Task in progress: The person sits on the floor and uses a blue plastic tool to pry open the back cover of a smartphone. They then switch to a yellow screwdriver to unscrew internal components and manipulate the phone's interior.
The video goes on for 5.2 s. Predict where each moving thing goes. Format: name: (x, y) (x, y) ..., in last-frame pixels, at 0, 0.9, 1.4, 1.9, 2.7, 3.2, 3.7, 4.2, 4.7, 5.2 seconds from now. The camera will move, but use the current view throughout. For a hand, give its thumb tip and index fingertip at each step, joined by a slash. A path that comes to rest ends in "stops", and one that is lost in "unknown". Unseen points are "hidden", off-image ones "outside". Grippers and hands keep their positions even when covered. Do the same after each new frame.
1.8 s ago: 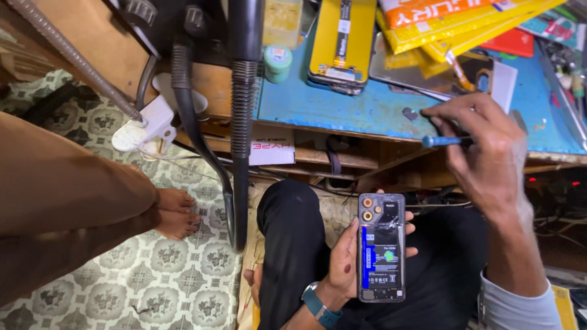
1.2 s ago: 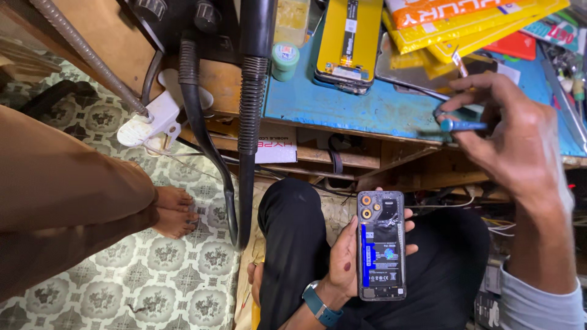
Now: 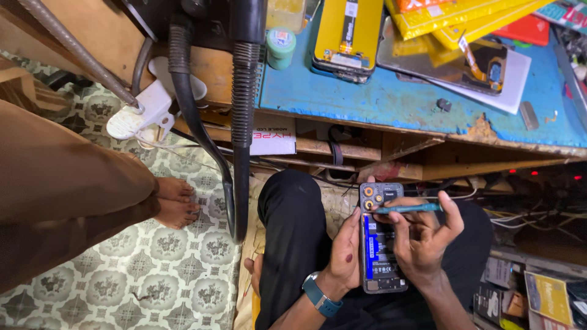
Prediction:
black smartphone with exposed battery: (382, 238) (381, 241) (378, 237) (378, 236) (376, 234) (370, 225) (368, 224) (373, 225) (369, 224) (354, 213)
blue precision screwdriver: (406, 209) (382, 208) (377, 197) (383, 196) (384, 198) (430, 218) (418, 219) (545, 163) (560, 82) (421, 245)
left hand: (357, 208)/(382, 192) (357, 209)/(387, 204) (354, 207)/(380, 202) (355, 208)/(381, 204) (352, 207)/(380, 199) (340, 197)/(374, 178) (338, 198)/(368, 176) (341, 199)/(375, 178) (340, 200)/(370, 176) (322, 199)/(357, 174)
right hand: (392, 212)/(438, 191) (368, 212)/(389, 192) (375, 204)/(380, 188) (380, 203)/(392, 191) (371, 209)/(402, 185) (423, 224)/(474, 195) (387, 239)/(406, 207) (451, 169)/(539, 143) (481, 93)/(574, 53) (404, 254)/(462, 235)

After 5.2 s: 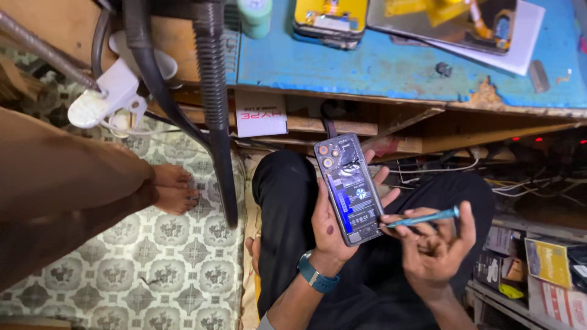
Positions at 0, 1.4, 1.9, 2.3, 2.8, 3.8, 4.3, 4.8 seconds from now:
black smartphone with exposed battery: (351, 190) (354, 187) (358, 188) (360, 189) (359, 188) (359, 188) (363, 189) (365, 189)
blue precision screwdriver: (421, 219) (397, 223) (407, 227) (396, 238) (403, 221) (432, 207) (559, 41) (539, 108)
left hand: (318, 177)/(354, 149) (323, 174)/(360, 152) (326, 172)/(365, 152) (328, 174)/(368, 151) (327, 174)/(363, 150) (330, 173)/(364, 150) (331, 174)/(364, 147) (334, 173)/(371, 148)
right hand: (404, 228)/(464, 207) (384, 225)/(408, 216) (394, 228)/(439, 222) (387, 246)/(418, 238) (406, 221)/(422, 206) (407, 216)/(480, 185) (490, 48)/outside (529, 121)/outside

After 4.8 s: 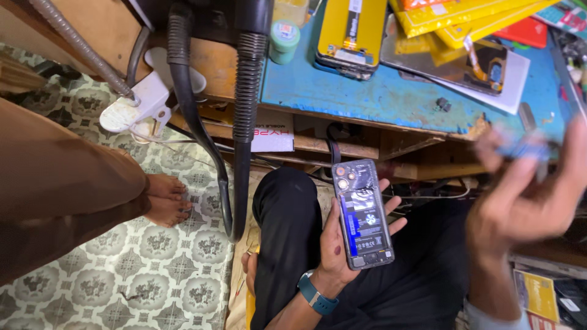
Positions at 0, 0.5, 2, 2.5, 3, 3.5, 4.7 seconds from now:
black smartphone with exposed battery: (362, 215) (373, 224) (371, 225) (377, 227) stops
blue precision screwdriver: (523, 149) (439, 202) (415, 206) (413, 202) (418, 194) (442, 194) (574, 89)
left hand: (334, 196)/(369, 176) (347, 205)/(386, 201) (344, 208)/(383, 207) (351, 208)/(388, 212) (351, 206)/(386, 207) (350, 204)/(392, 203) (351, 199)/(395, 185)
right hand: (514, 160)/(582, 138) (419, 206)/(479, 203) (406, 217)/(447, 207) (419, 200)/(437, 190) (413, 197)/(447, 179) (418, 200)/(496, 182) outside

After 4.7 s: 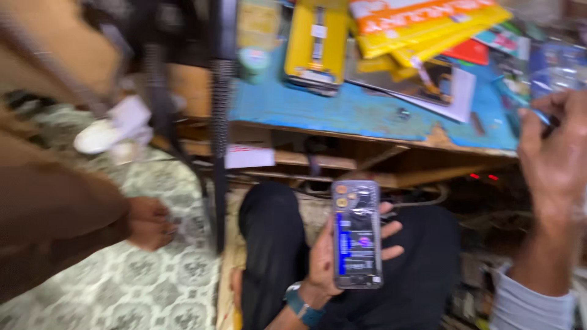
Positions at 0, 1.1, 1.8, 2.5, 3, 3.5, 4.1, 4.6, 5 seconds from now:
black smartphone with exposed battery: (357, 235) (362, 223) (349, 244) (352, 253) (353, 252) (353, 252) (369, 270) (392, 270) (387, 269)
blue precision screwdriver: (521, 101) (496, 110) stops
white cord with ejector pin: hidden (209, 219) (264, 204) (232, 224) (235, 223) (244, 221) (220, 222) stops
left hand: (330, 211)/(371, 195) (348, 199)/(351, 188) (349, 225)/(351, 222) (350, 228)/(357, 224) (351, 226)/(356, 224) (356, 229)/(355, 214) (360, 258)/(363, 229) (363, 238)/(363, 235) (361, 243)/(358, 239)
right hand: (535, 120)/(545, 114) (241, 280)/(229, 268) (413, 207)/(409, 197) (371, 220)/(374, 213) (372, 221)/(373, 213) (369, 223)/(369, 217) (372, 264)/(364, 242) (388, 269)/(391, 243) (378, 267)/(390, 241)

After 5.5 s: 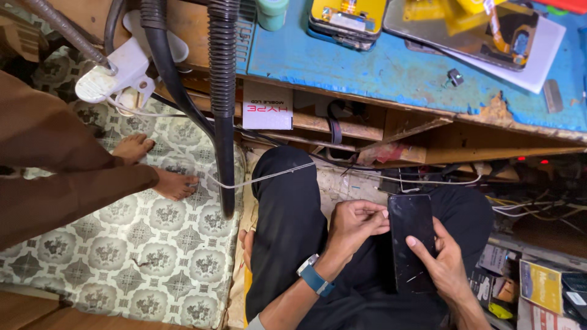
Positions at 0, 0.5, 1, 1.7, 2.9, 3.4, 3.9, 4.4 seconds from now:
black smartphone with exposed battery: (413, 243) (411, 240) (411, 244) (414, 242) (426, 270) (416, 267) (400, 272) (391, 223)
small SIM card tray: hidden hidden (384, 215) (382, 210) hidden hidden outside outside
left hand: (384, 214)/(386, 211) (383, 212)/(382, 210) (387, 218)/(382, 213) (379, 206)/(377, 206) outside outside (361, 224)/(395, 233) (404, 219)/(390, 180)
right hand: (401, 231)/(405, 204) (396, 229)/(405, 200) (398, 232)/(408, 203) (401, 231)/(408, 206) (424, 264)/(442, 231) (414, 269)/(427, 238) (409, 289)/(426, 288) outside

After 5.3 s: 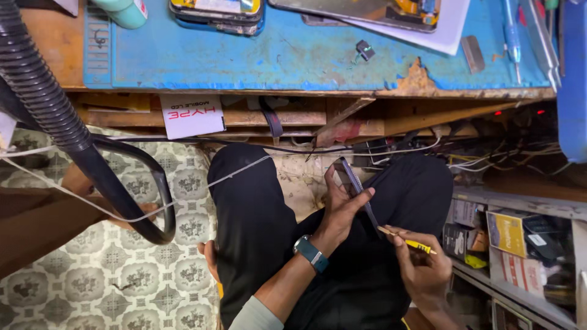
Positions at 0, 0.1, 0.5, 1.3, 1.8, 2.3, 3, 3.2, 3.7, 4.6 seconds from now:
black smartphone with exposed battery: (360, 195) (360, 195) (368, 193) (368, 189) (370, 189) (363, 186) (370, 194) (388, 210) (404, 228) (418, 242)
yellow-handled tool: (411, 243) (411, 243) (412, 243) (395, 249) (383, 234) (382, 225) (416, 232) (470, 225) (469, 233) (454, 266)
left hand: (373, 189)/(334, 161) (374, 188)/(336, 159) (381, 184)/(342, 154) (385, 180)/(340, 155) (373, 173)/(352, 155) (364, 175)/(353, 164) (387, 204)/(361, 164) (408, 232)/(385, 171) (415, 256)/(404, 197) (426, 261)/(407, 217)
right hand: (397, 239)/(401, 233) (398, 238)/(402, 235) (401, 233)/(407, 232) (383, 222)/(388, 219) (378, 205)/(377, 202) (380, 210)/(381, 202) (403, 210)/(403, 201) (467, 214)/(457, 208) (429, 232)/(456, 239) (457, 264)/(456, 249)

